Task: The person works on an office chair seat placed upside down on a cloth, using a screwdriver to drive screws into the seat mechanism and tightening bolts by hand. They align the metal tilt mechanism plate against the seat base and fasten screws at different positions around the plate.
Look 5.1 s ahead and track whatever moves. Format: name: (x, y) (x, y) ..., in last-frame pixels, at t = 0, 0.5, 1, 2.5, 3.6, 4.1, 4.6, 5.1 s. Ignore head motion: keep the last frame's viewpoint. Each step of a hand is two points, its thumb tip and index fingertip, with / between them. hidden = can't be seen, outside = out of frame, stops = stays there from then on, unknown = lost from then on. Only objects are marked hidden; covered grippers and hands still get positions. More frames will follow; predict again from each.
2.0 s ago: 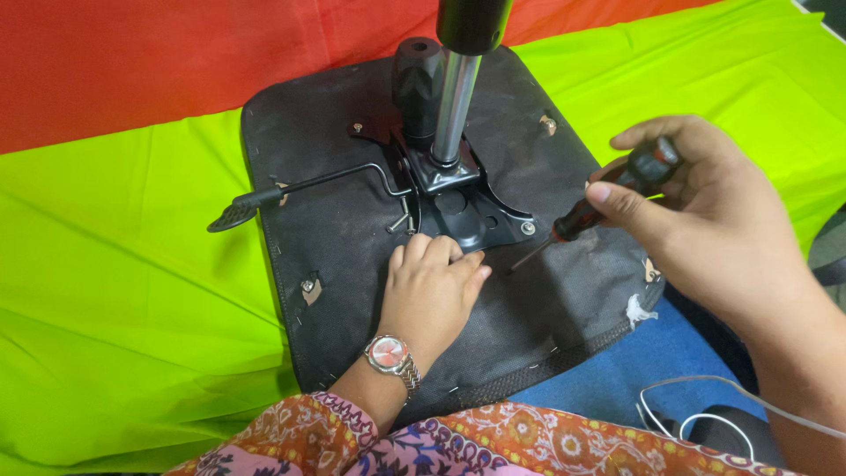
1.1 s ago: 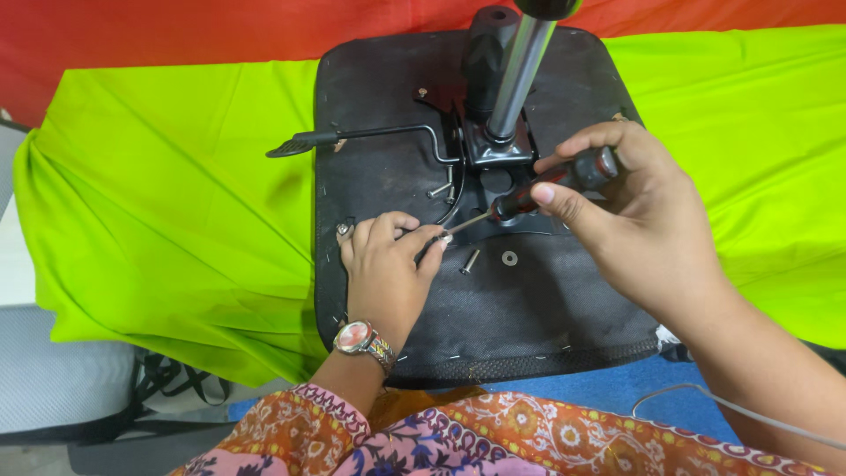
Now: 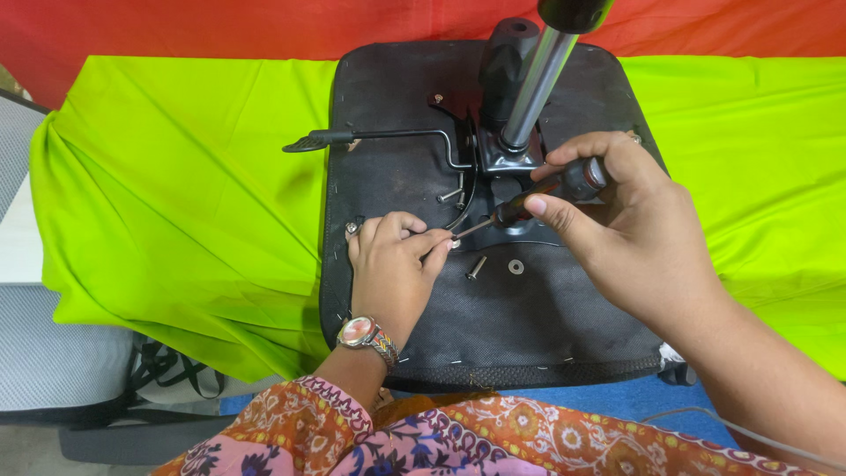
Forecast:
black and red screwdriver: (535, 200) (514, 184) (503, 178) (455, 159) (454, 160) (459, 153) (456, 164) (466, 167)
silver screw: (455, 243) (455, 244) (454, 240) (440, 228) hidden hidden hidden (449, 232)
left hand: (447, 246)/(447, 239) (442, 251)/(452, 237) (452, 250)/(451, 233) (443, 251)/(440, 236) (447, 249)/(431, 244) (444, 252)/(428, 248) (446, 252)/(435, 247) (450, 253)/(440, 243)
right hand: (536, 202)/(555, 160) (513, 193)/(511, 161) (515, 180)/(509, 161) (457, 174)/(445, 122) (450, 183)/(443, 122) (440, 184)/(443, 124) (433, 190)/(433, 134) (443, 183)/(435, 146)

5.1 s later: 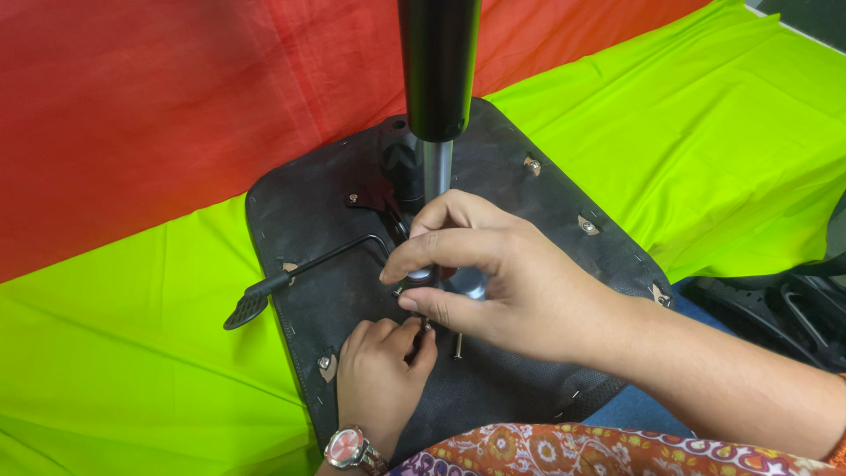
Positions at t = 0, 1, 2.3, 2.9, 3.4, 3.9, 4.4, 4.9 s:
right hand: (410, 310)/(386, 277) (429, 297)/(382, 253) (431, 287)/(391, 239) (417, 303)/(391, 256) (419, 309)/(397, 260) (426, 300)/(411, 259) (418, 305)/(395, 253) (418, 297)/(398, 252)

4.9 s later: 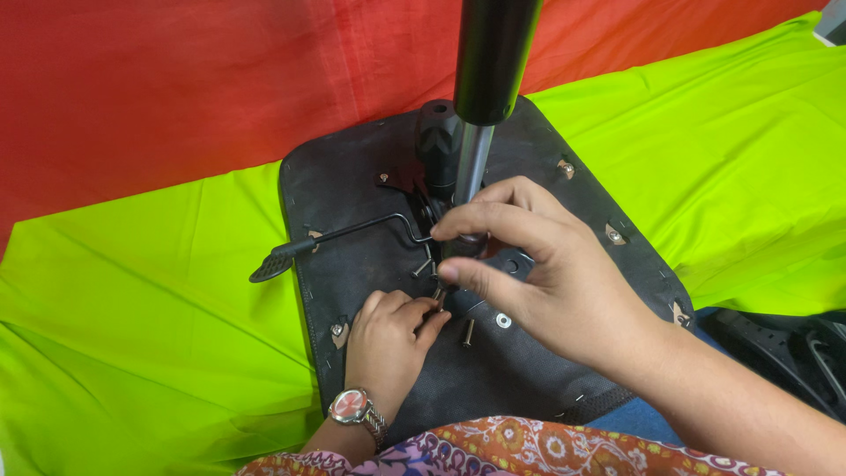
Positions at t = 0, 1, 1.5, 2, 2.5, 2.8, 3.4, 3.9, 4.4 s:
right hand: (450, 273)/(437, 227) (466, 263)/(446, 195) (471, 263)/(443, 199) (476, 261)/(444, 204) (466, 272)/(440, 217) (468, 270)/(442, 204) (456, 280)/(440, 226) (445, 279)/(429, 227) (442, 273)/(433, 239)

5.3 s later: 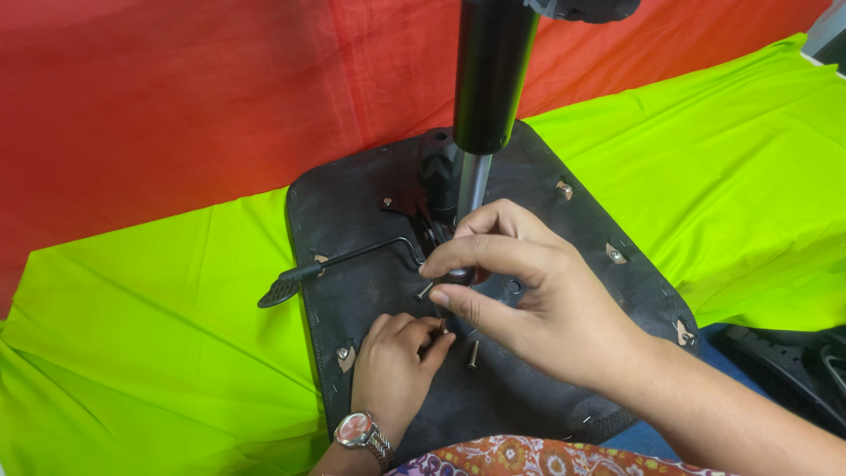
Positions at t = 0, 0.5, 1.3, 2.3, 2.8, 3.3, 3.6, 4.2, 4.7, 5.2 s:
right hand: (442, 302)/(426, 267) (458, 298)/(432, 259) (439, 307)/(422, 273) (452, 301)/(426, 260) (466, 298)/(433, 252) (473, 295)/(440, 242) (443, 305)/(427, 270) (471, 289)/(438, 237) (471, 294)/(431, 252) (472, 286)/(446, 240)

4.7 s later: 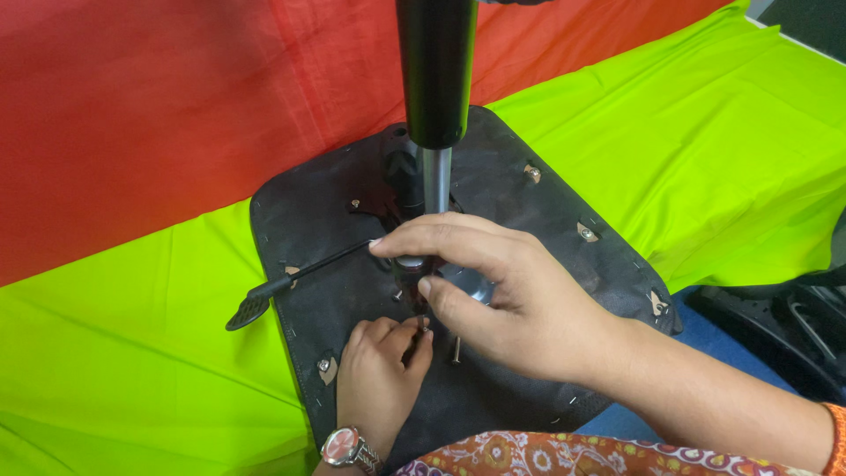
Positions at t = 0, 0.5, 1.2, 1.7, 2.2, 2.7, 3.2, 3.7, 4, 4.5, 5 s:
right hand: (437, 293)/(390, 254) (437, 285)/(405, 240) (408, 311)/(385, 274) (409, 306)/(380, 269) (418, 294)/(380, 242) (418, 295)/(382, 256) (426, 281)/(389, 227) (428, 287)/(392, 230) (402, 306)/(379, 270) stops

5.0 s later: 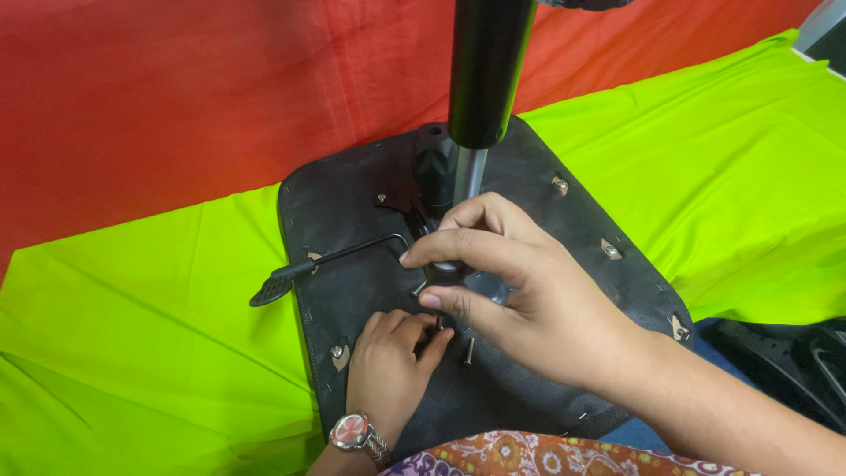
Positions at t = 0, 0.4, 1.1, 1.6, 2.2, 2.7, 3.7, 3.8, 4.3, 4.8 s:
right hand: (430, 303)/(408, 259) (426, 309)/(405, 262) (449, 308)/(404, 259) (458, 297)/(420, 241) (460, 302)/(408, 254) (456, 298)/(412, 245) (441, 312)/(408, 245) (424, 331)/(408, 264) (432, 323)/(400, 274) (431, 320)/(411, 283)

